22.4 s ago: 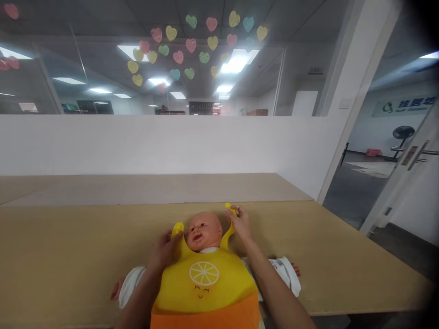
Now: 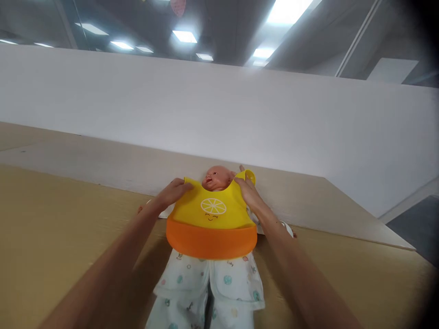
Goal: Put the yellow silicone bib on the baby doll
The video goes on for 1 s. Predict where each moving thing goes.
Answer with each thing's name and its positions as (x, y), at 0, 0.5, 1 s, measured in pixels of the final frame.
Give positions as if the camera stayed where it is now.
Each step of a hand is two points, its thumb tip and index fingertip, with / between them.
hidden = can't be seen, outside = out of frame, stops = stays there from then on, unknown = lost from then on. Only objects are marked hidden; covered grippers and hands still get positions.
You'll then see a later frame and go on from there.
left hand: (194, 187)/(191, 194) (201, 190)/(197, 193) (199, 180)/(204, 188)

